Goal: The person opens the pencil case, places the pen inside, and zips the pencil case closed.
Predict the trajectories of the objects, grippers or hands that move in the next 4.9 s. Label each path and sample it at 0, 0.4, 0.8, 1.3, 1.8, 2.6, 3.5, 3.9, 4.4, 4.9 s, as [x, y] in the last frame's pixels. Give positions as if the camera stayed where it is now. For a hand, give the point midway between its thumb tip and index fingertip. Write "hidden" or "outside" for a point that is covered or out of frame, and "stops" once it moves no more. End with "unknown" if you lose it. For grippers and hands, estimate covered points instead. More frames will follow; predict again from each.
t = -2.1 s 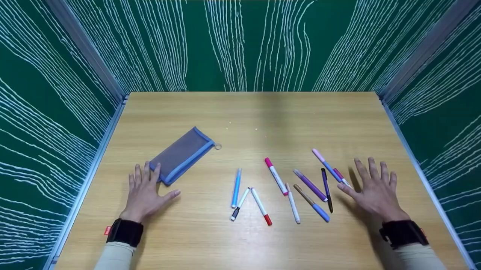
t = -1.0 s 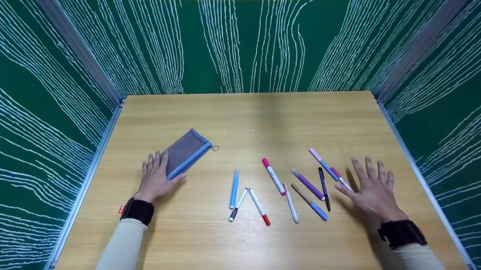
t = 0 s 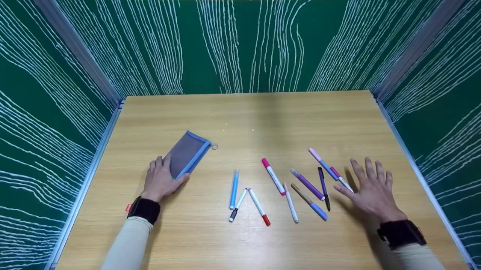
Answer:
blue mesh pencil case: [183, 160] [184, 161] [186, 164] [190, 171] [197, 179] [204, 184] [207, 190] stops
left hand: [188, 163] [191, 163] [192, 166] [197, 172] [204, 180] [212, 184] [215, 196] [213, 195] stops

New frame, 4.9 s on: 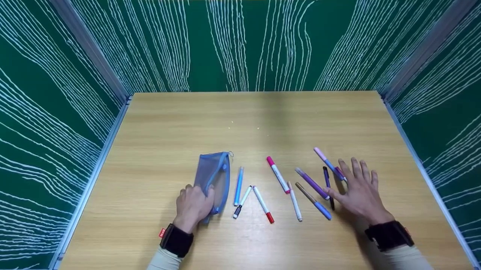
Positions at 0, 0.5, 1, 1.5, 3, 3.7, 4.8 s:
right hand: [343, 173] [328, 173] [310, 177] [292, 179] [249, 189] stops

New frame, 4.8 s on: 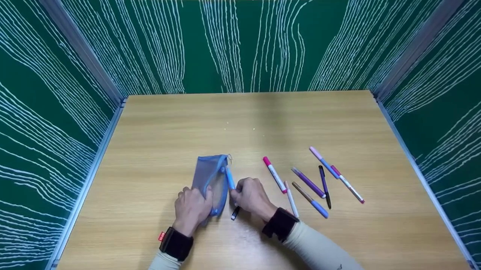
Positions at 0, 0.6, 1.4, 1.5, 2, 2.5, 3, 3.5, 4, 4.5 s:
light blue pen: [231, 184] [217, 189] [206, 187] [205, 186] [198, 182] stops
right hand: [244, 192] [229, 192] [223, 194] [223, 194] [218, 193] [222, 188] [231, 187] [242, 190] [251, 197] [251, 198]

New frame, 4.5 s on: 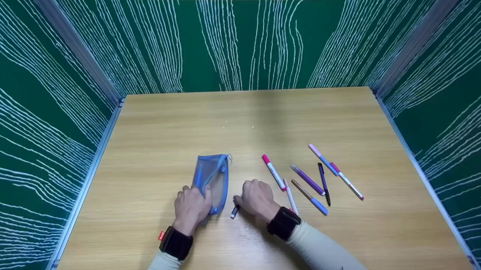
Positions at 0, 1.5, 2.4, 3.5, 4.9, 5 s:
white marker with black cap: [239, 203] [239, 200] [228, 190] [206, 188] stops
right hand: [251, 196] [251, 199] [238, 187] [218, 186] [245, 179] [248, 181]

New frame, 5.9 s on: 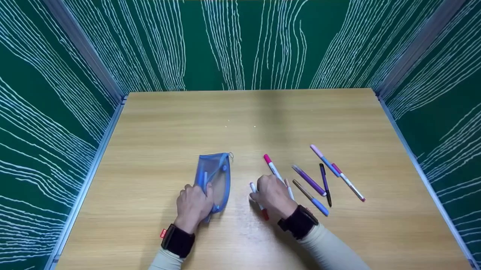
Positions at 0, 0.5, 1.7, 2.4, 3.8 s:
white marker with red cap: [259, 201] [259, 201] [249, 192] [237, 181] [216, 187]
right hand: [266, 194] [267, 195] [258, 184] [246, 174] [226, 181]

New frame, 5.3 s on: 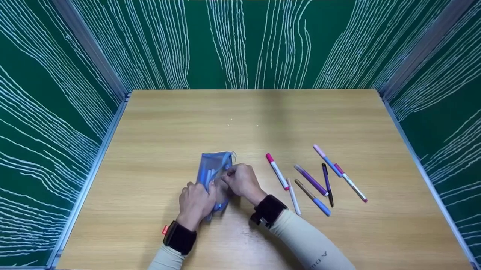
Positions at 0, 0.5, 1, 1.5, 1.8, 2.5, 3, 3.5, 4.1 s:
thick white marker with pink cap: [277, 172] [277, 172] [277, 172] [277, 172] [272, 167] [275, 170] [274, 171] [263, 172] [241, 181]
right hand: [233, 177] [246, 172] [265, 167] [280, 169] [285, 168] [288, 169] [287, 170] [272, 173] [249, 181]

